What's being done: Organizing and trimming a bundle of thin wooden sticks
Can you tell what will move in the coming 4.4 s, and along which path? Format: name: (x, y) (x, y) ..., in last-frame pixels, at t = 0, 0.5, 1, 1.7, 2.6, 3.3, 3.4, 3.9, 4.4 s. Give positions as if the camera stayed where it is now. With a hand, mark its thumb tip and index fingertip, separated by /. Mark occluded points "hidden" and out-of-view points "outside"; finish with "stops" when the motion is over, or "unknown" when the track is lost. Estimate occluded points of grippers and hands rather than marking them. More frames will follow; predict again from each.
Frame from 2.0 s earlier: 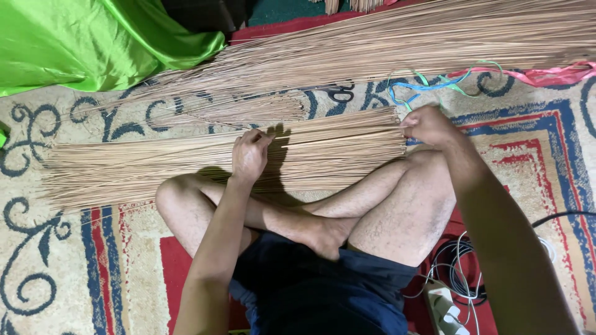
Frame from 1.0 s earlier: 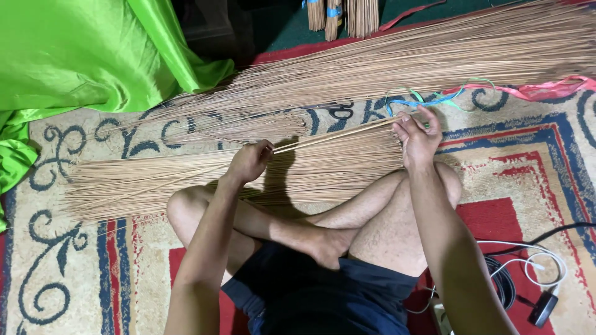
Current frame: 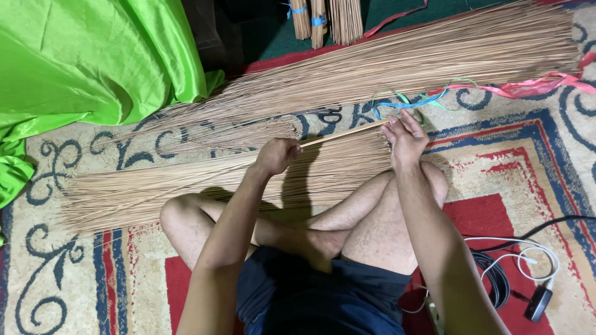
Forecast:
few thin wooden sticks: (256, 160) (260, 162) (261, 159) (307, 153) (346, 152) (377, 161) (393, 167) (385, 155) (392, 160)
left hand: (297, 148)/(297, 153) (314, 162)/(313, 162) (282, 167)/(282, 167) (272, 164)/(274, 161) (287, 167)/(288, 166) (290, 175)/(294, 171) (295, 176)/(299, 172) (272, 166)/(263, 164) (277, 154)/(278, 146)
right hand: (391, 119)/(403, 108) (336, 154)/(333, 144) (359, 154)/(356, 153) (359, 149)/(360, 147) (339, 161)/(335, 159) (335, 168)/(336, 169) (318, 171)/(319, 172) (326, 156)/(322, 155) (309, 158)/(307, 163)

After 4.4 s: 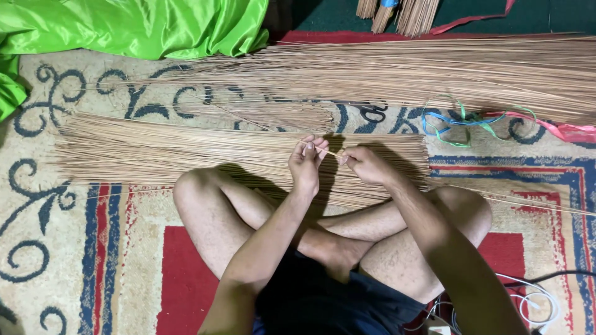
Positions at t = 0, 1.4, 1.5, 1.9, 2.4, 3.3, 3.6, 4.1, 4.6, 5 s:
black-handled scissors: (365, 109) (365, 104) (362, 106) (356, 122) (330, 120) (325, 116) (321, 117) (314, 120) (357, 106) (376, 121)
few thin wooden sticks: (436, 183) (411, 171) (410, 171) (404, 167) (401, 167) (397, 167) (398, 168) (397, 165) (398, 166) (402, 166)
left hand: (309, 145)/(312, 136) (310, 141)/(314, 134) (310, 140)/(313, 132) (308, 133)/(312, 126) (310, 133)/(312, 124) (311, 133)/(313, 125) (310, 134)/(313, 127) (308, 135)/(311, 128) stops
right hand: (344, 158)/(339, 163) (392, 120)/(386, 115) (373, 111)/(372, 121) (367, 140)/(367, 133) (343, 136)/(355, 128) (342, 121)/(352, 119) (336, 120)/(345, 115) (327, 124)/(334, 119) (364, 114)/(375, 113) (388, 131)/(390, 119)

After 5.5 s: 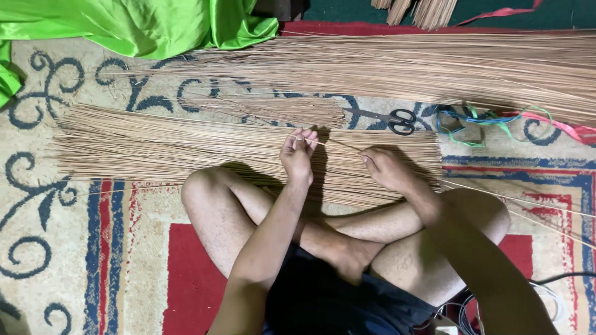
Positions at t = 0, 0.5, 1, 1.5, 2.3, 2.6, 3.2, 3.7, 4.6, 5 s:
few thin wooden sticks: (438, 180) (443, 190) (425, 178) (377, 172) (293, 159) (289, 158) hidden hidden hidden hidden
left hand: (299, 137)/(300, 129) (307, 147)/(301, 123) (293, 160)/(292, 151) (330, 174)/(336, 168) (290, 167)/(297, 161) (286, 168)/(290, 163) (291, 156)/(287, 144) (289, 154)/(293, 132) (274, 148)/(265, 130) (253, 143)/(247, 132)
right hand: (366, 160)/(361, 160) (357, 169)/(352, 168) (388, 174)/(386, 176) (350, 177)/(349, 174) (379, 173)/(374, 168) (373, 170)/(372, 168) (362, 161)/(365, 143) (345, 156)/(359, 133) (341, 164)/(357, 141) (341, 164)/(358, 140)

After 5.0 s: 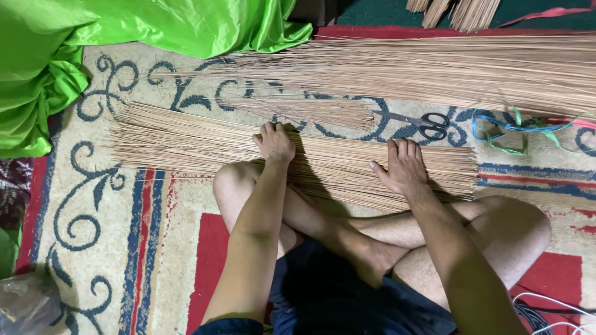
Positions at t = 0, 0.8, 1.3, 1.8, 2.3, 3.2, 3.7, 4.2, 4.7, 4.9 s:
left hand: (286, 141)/(281, 131) (306, 142)/(303, 125) (354, 143)/(350, 136) (372, 150)/(373, 133) (359, 153)/(357, 144) (345, 143)/(336, 139) (345, 148)/(339, 144) (331, 141)/(323, 135) (317, 132)/(312, 126) (318, 129)/(316, 124)
right hand: (372, 164)/(391, 142) (373, 166)/(391, 141) (373, 165)/(392, 141) (372, 166)/(391, 142) (372, 167)/(392, 142) (372, 169)/(393, 145) (376, 164)/(395, 143) (378, 162)/(392, 139) (377, 146)/(384, 134) (379, 124)/(382, 118)

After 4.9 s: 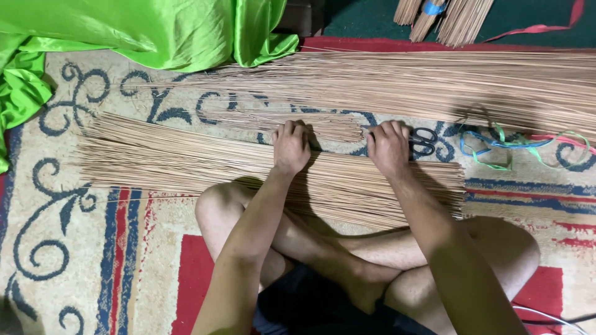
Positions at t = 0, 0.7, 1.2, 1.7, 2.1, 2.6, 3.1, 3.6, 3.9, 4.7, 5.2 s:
few thin wooden sticks: hidden (353, 109) (360, 126) (356, 159) (359, 169) (329, 165) (309, 161) (306, 162) (307, 162) (300, 162) (298, 155)
left hand: (306, 141)/(304, 136) (310, 137)/(311, 133) (342, 154)/(347, 142) (316, 166)/(322, 161) (350, 176)/(356, 167) (315, 171)/(315, 169) (341, 177)/(341, 176) (342, 172)/(338, 173) (342, 173)/(340, 173) (333, 166)/(332, 166) (335, 159)/(335, 159)
right hand: (369, 137)/(372, 131) (361, 114)/(362, 109) (369, 124)/(372, 124) (400, 163)/(404, 162) (386, 173)/(390, 172) (408, 179)/(410, 176) (398, 182)/(396, 177) (454, 191)/(449, 186) (452, 188)/(448, 183) (478, 190)/(472, 175) (481, 171)/(490, 163)

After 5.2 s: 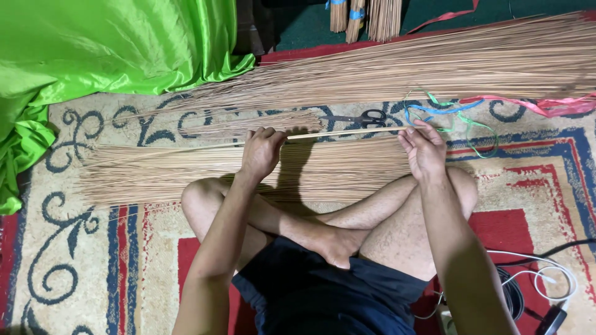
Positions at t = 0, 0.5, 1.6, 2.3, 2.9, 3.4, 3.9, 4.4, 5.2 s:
few thin wooden sticks: (256, 142) (261, 148) (268, 161) (304, 160) (359, 156) (391, 157) (409, 165) (417, 158) (407, 156)
left hand: (285, 140)/(286, 139) (289, 146)/(292, 147) (316, 161)/(317, 162) (303, 168)/(304, 166) (293, 168)/(294, 164) (294, 169)/(296, 165) (315, 170)/(315, 169) (300, 166)/(303, 168) (271, 153)/(274, 148)
right hand: (409, 129)/(414, 121) (418, 129)/(428, 119) (337, 165)/(335, 154) (341, 167)/(341, 167) (363, 165)/(360, 160) (363, 165)/(360, 161) (338, 168)/(336, 167) (382, 164)/(379, 164) (335, 157)/(333, 160)

